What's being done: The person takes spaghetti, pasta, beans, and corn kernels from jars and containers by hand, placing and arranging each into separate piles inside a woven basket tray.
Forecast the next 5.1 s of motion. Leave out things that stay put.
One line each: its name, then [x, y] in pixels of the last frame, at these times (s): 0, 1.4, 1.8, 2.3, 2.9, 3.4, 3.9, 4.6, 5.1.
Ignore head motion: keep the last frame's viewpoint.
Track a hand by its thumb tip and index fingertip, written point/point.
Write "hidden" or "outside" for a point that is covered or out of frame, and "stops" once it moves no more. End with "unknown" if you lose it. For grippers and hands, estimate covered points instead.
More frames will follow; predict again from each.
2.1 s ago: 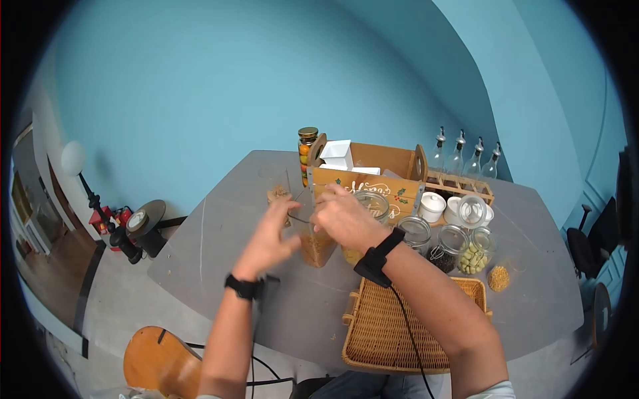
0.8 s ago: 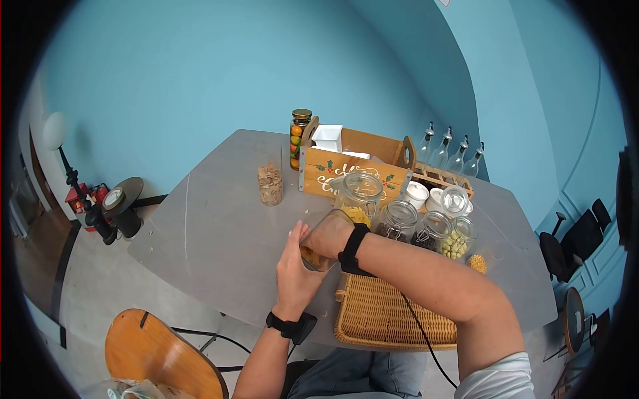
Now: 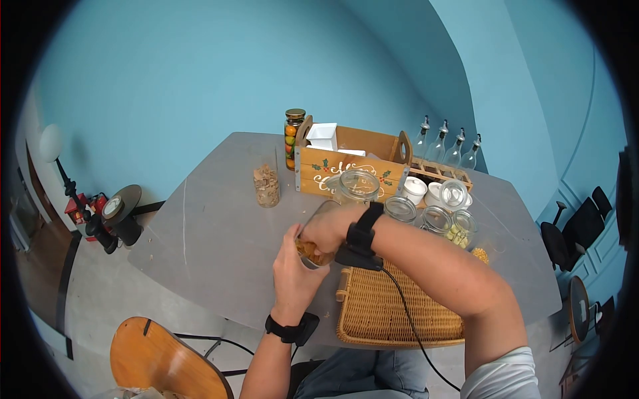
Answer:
tall clear spaghetti container: [316, 242] [304, 213] [301, 198] stops
bundle of dry spaghetti: [310, 249] [385, 157] [432, 255] [434, 276] [438, 284] [440, 284] [442, 283] [443, 280] [433, 272]
left hand: [327, 260]/[300, 224] [314, 222]/[274, 188] [309, 198]/[275, 168] [333, 277]/[327, 276] [339, 282]/[334, 279] [338, 280]/[333, 276] [336, 262]/[335, 261] [427, 295]/[430, 284] [427, 292]/[426, 297]
right hand: [322, 252]/[318, 244] [377, 172]/[372, 172] [426, 267]/[422, 263] [429, 283]/[427, 281] [434, 292]/[431, 290] [434, 293]/[431, 291] [436, 293]/[432, 289] [435, 287]/[431, 287] [441, 275]/[433, 263]

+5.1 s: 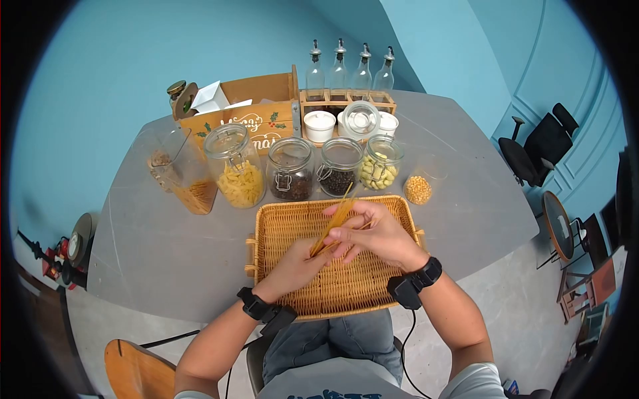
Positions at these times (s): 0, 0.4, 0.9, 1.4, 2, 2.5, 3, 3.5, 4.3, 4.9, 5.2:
bundle of dry spaghetti: [332, 225] [339, 236] [335, 240] [334, 253] [326, 249] [304, 227] [266, 216] [310, 213] [306, 224] [326, 255] [296, 250]
left hand: [333, 251]/[337, 256] [341, 254]/[328, 266] [334, 256]/[323, 272] [335, 266]/[319, 281] [334, 258]/[322, 274] [316, 232]/[311, 253] [278, 208]/[285, 233] [328, 205]/[323, 234] [331, 214]/[331, 232] [337, 267]/[327, 268] [310, 260]/[298, 277]
right hand: [334, 231]/[325, 215] [360, 183]/[350, 191] [349, 198]/[337, 199] [339, 216]/[322, 225] [354, 254]/[356, 248] [328, 248]/[324, 248] [305, 239]/[310, 241] [321, 238]/[304, 235] [327, 215]/[302, 213] [345, 210]/[321, 218] [327, 249]/[322, 243]

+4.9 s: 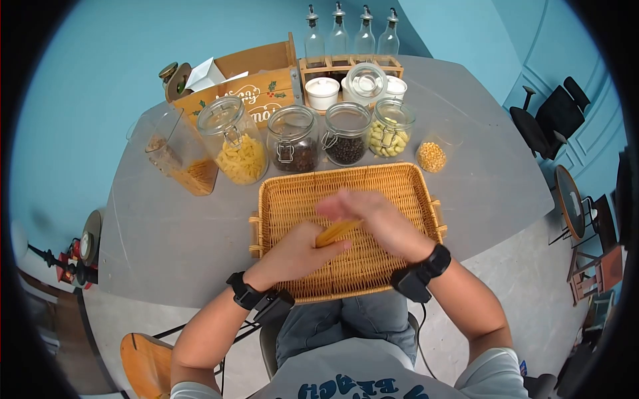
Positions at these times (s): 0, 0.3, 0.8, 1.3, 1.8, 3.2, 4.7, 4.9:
bundle of dry spaghetti: [333, 232] [300, 227] [295, 220] [323, 280] [317, 288] [295, 289] stops
handful of penne pasta: hidden hidden hidden hidden hidden hidden [242, 213] [256, 216]
left hand: [347, 244]/[336, 245] [317, 237]/[305, 256] [313, 224]/[305, 241] [314, 283]/[309, 268] [309, 289]/[300, 280] [207, 139]/[193, 128] [202, 157]/[191, 144] [245, 213]/[236, 188]
right hand: [353, 180]/[327, 190] [336, 223]/[330, 217] [334, 275]/[332, 270] [348, 264]/[341, 254] [329, 255]/[321, 250] [224, 133]/[229, 128] [281, 202]/[284, 188] [299, 232]/[298, 201]

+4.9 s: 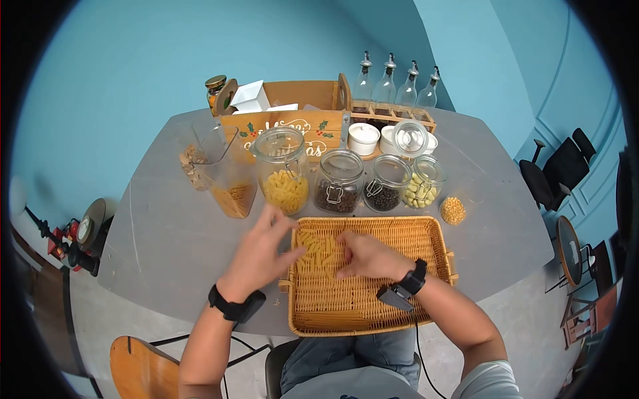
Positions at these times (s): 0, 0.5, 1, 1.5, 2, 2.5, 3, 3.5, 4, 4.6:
handful of dark brown beans: hidden hidden hidden hidden hidden hidden hidden [350, 249] [347, 250] [365, 245]
left hand: [297, 246]/[294, 222] [305, 273]/[298, 236] [335, 208]/[333, 174] [328, 203]/[334, 183] [333, 209]/[337, 182] [324, 217]/[328, 182] [320, 285]/[328, 261] [326, 291]/[329, 258] [326, 297]/[328, 260] [382, 215]/[387, 181]
right hand: [339, 269]/[339, 240] [323, 263]/[319, 240] [341, 174]/[336, 166] [332, 195]/[338, 188] [337, 187]/[342, 185] [342, 176]/[342, 182] [339, 252]/[336, 243] [364, 259]/[357, 236] [349, 252]/[342, 237] [392, 183]/[388, 179]

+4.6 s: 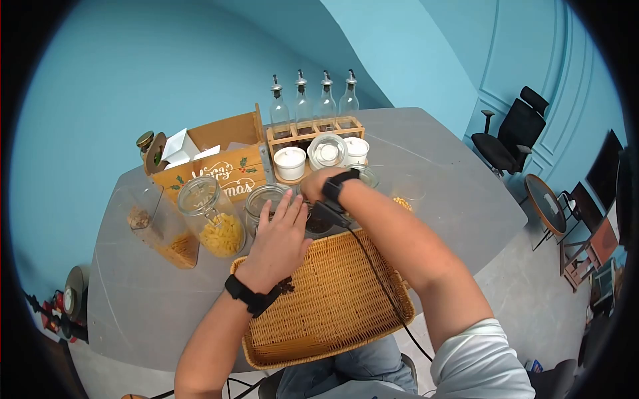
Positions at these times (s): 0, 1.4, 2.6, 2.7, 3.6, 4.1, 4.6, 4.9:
left hand: [309, 242]/[305, 207] [297, 283]/[292, 245] [314, 306]/[296, 278] [315, 306]/[296, 278] [324, 332]/[323, 314] [310, 311]/[315, 294] [304, 307]/[310, 299] [307, 305]/[311, 293]
right hand: [319, 203]/[317, 199] [298, 234]/[315, 235] [335, 280]/[327, 252] [330, 281]/[320, 254] [333, 288]/[335, 273] [331, 282]/[331, 266] [327, 294]/[327, 274] [328, 286]/[333, 270]

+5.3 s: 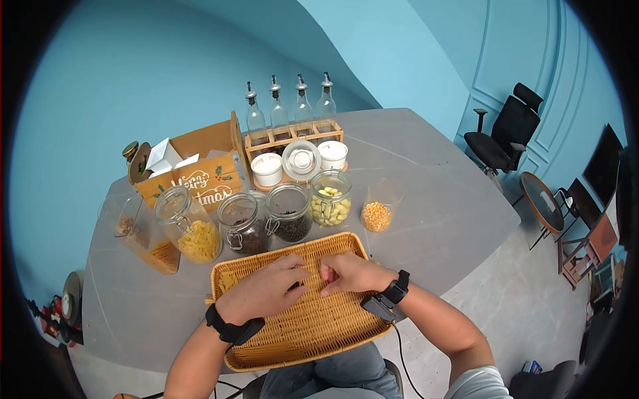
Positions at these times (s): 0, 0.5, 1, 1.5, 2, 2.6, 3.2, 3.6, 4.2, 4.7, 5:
handful of large pale beans: hidden hidden hidden [320, 185] [330, 176] [330, 270] [335, 267] [338, 268] stops
left hand: [305, 293]/[309, 276] [318, 220]/[319, 196] [313, 222]/[321, 199] [307, 224]/[320, 198] [306, 225]/[320, 199] [314, 294]/[311, 280] [331, 297]/[332, 284] [368, 246]/[374, 209] [367, 246]/[372, 208] [366, 248]/[368, 210] [338, 261]/[342, 233]
right hand: [322, 295]/[328, 279] [331, 189]/[328, 183] [324, 204]/[330, 202] [323, 188]/[320, 180] [338, 185]/[334, 171] [342, 274]/[331, 262] [354, 263]/[342, 253] [383, 194]/[382, 192] [377, 214]/[382, 209] [381, 203]/[377, 203] [382, 188]/[380, 192]

